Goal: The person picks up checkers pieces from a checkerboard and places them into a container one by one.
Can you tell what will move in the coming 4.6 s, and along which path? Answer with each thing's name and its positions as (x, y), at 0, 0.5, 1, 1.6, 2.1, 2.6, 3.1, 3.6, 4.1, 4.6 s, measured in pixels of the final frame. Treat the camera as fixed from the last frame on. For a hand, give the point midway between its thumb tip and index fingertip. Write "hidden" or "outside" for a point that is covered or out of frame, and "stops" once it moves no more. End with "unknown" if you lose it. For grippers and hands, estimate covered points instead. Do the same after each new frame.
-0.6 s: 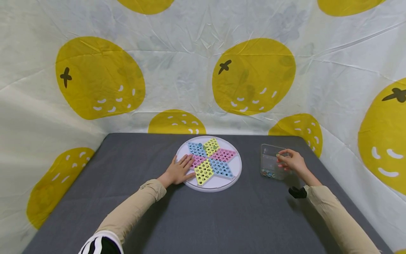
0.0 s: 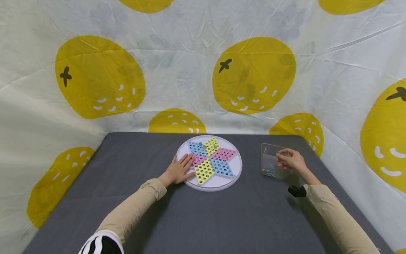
yellow-green glass marble: (277, 155) (272, 167) hidden hidden hidden hidden hidden hidden hidden hidden
right hand: (283, 154) (284, 154) (283, 153) (274, 149) (258, 145) (244, 144) (230, 141) (222, 142) (219, 143) (219, 147)

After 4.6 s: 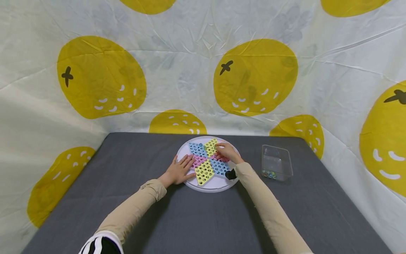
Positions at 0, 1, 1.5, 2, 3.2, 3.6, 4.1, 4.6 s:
green glass marble: hidden (217, 147) (217, 147) (216, 150) (226, 156) (230, 158) (235, 161) (245, 162)
right hand: (219, 148) (220, 149) (219, 149) (220, 152) (231, 157) (234, 160) (239, 163) (250, 164)

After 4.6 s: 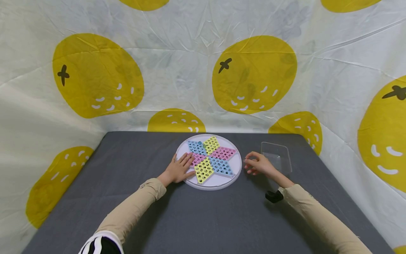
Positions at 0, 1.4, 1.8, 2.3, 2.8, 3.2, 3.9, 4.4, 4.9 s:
green glass marble: (245, 159) (274, 153) (276, 152) (278, 153) (278, 153) (270, 167) hidden hidden hidden
right hand: (250, 161) (280, 153) (282, 152) (284, 153) (283, 153) (281, 152) (272, 152) (259, 152) (248, 151)

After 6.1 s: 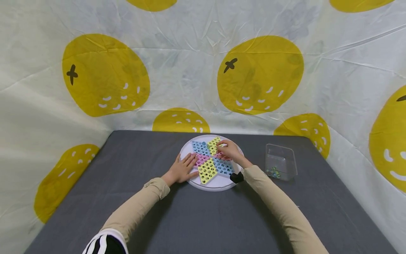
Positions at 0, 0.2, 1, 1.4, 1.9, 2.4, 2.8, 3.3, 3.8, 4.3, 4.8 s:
green glass marble: hidden hidden (208, 146) (209, 146) (209, 146) (219, 148) (231, 150) (249, 154) (267, 156) (278, 156) (278, 169)
right hand: (221, 147) (217, 146) (212, 147) (212, 147) (214, 147) (223, 150) (235, 152) (255, 155) (272, 156) (283, 157) (285, 157)

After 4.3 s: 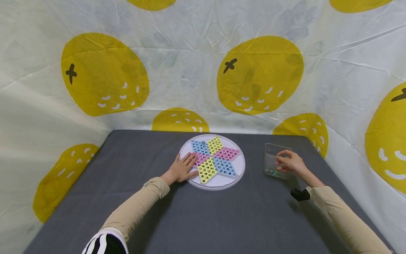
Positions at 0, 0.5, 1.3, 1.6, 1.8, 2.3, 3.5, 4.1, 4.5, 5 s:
green glass marble: (277, 156) (277, 168) hidden hidden hidden hidden hidden hidden hidden hidden
right hand: (282, 157) (283, 157) (255, 152) (238, 149) (230, 148) (216, 142) (207, 142) (207, 144) (207, 143) (214, 145)

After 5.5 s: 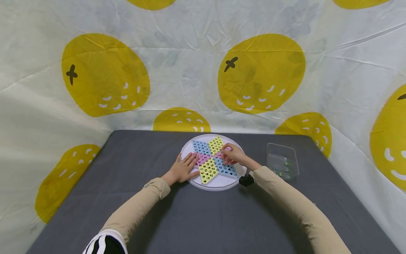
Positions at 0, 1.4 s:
blue glass marble: (222, 150) (276, 158)
right hand: (226, 152) (280, 158)

